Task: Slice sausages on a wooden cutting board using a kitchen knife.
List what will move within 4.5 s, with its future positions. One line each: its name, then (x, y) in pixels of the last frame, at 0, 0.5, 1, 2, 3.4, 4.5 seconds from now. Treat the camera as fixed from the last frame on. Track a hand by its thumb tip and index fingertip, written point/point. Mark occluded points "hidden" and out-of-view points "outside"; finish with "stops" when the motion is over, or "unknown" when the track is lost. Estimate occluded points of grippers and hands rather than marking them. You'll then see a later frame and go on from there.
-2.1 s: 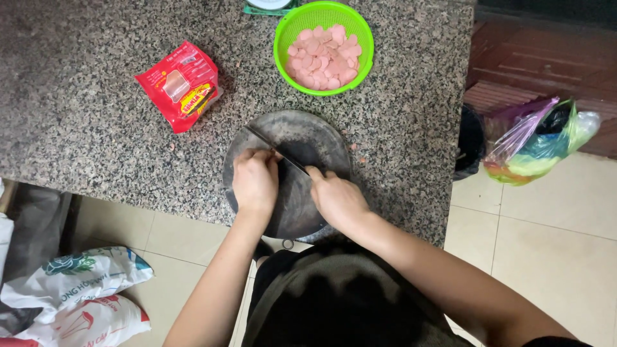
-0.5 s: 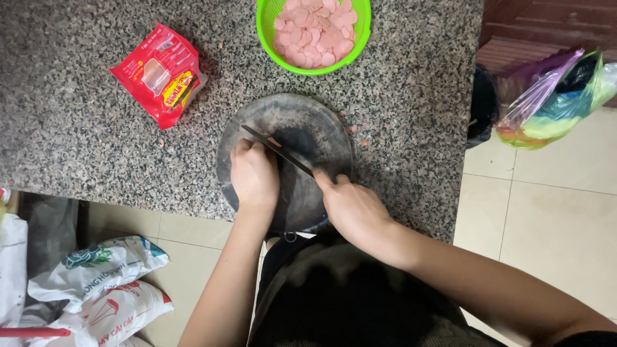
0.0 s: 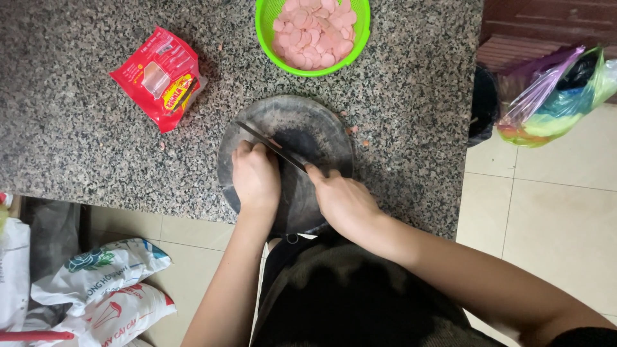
kitchen knife: (274, 147) (264, 137) (264, 141) (277, 153) (274, 150) (266, 144)
right hand: (328, 189)/(312, 161) (317, 177)/(300, 153) (310, 176)/(298, 152) (327, 191)/(316, 168) (322, 188)/(311, 164) (312, 180)/(299, 155)

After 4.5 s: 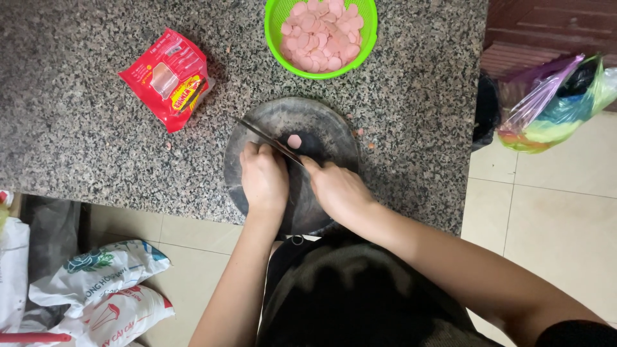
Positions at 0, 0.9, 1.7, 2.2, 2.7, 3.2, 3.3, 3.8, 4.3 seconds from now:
kitchen knife: (274, 144) (279, 150) (287, 156) (275, 146) (262, 136) (283, 151) (285, 157) (290, 160) (281, 152)
right hand: (319, 180)/(306, 155) (329, 191)/(317, 167) (338, 198)/(325, 171) (326, 186)/(312, 160) (310, 172)/(297, 151) (332, 191)/(320, 169) (334, 195)/(323, 172) (340, 200)/(328, 173) (331, 191)/(318, 167)

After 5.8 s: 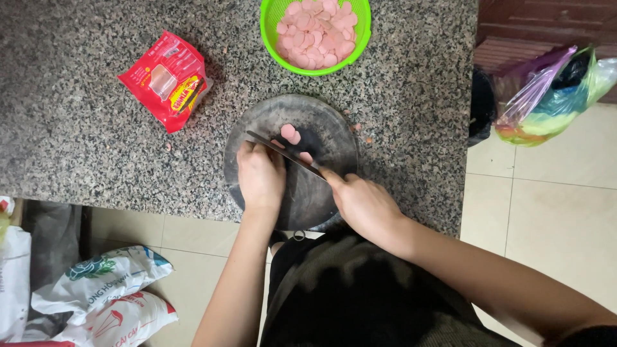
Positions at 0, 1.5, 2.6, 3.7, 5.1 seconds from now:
kitchen knife: (286, 155) (292, 145) (280, 150) (272, 143) (270, 143)
right hand: (337, 191)/(324, 165) (332, 178)/(320, 157) (331, 187)/(319, 163) (317, 174)/(304, 153) (322, 177)/(308, 157)

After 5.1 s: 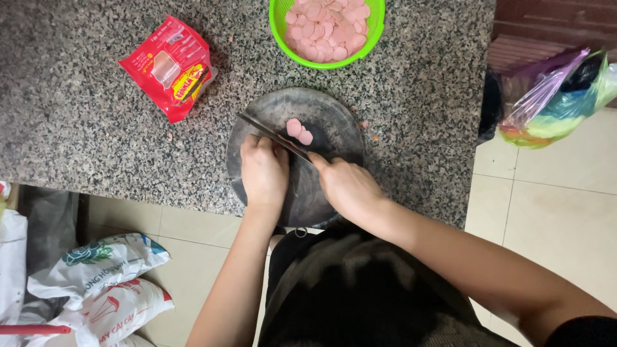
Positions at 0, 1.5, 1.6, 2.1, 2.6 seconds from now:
kitchen knife: (276, 138) (288, 150) (290, 151) (283, 143) (261, 127)
right hand: (327, 175)/(314, 153) (340, 189)/(328, 163) (342, 189)/(329, 163) (334, 182)/(322, 159) (311, 165)/(299, 144)

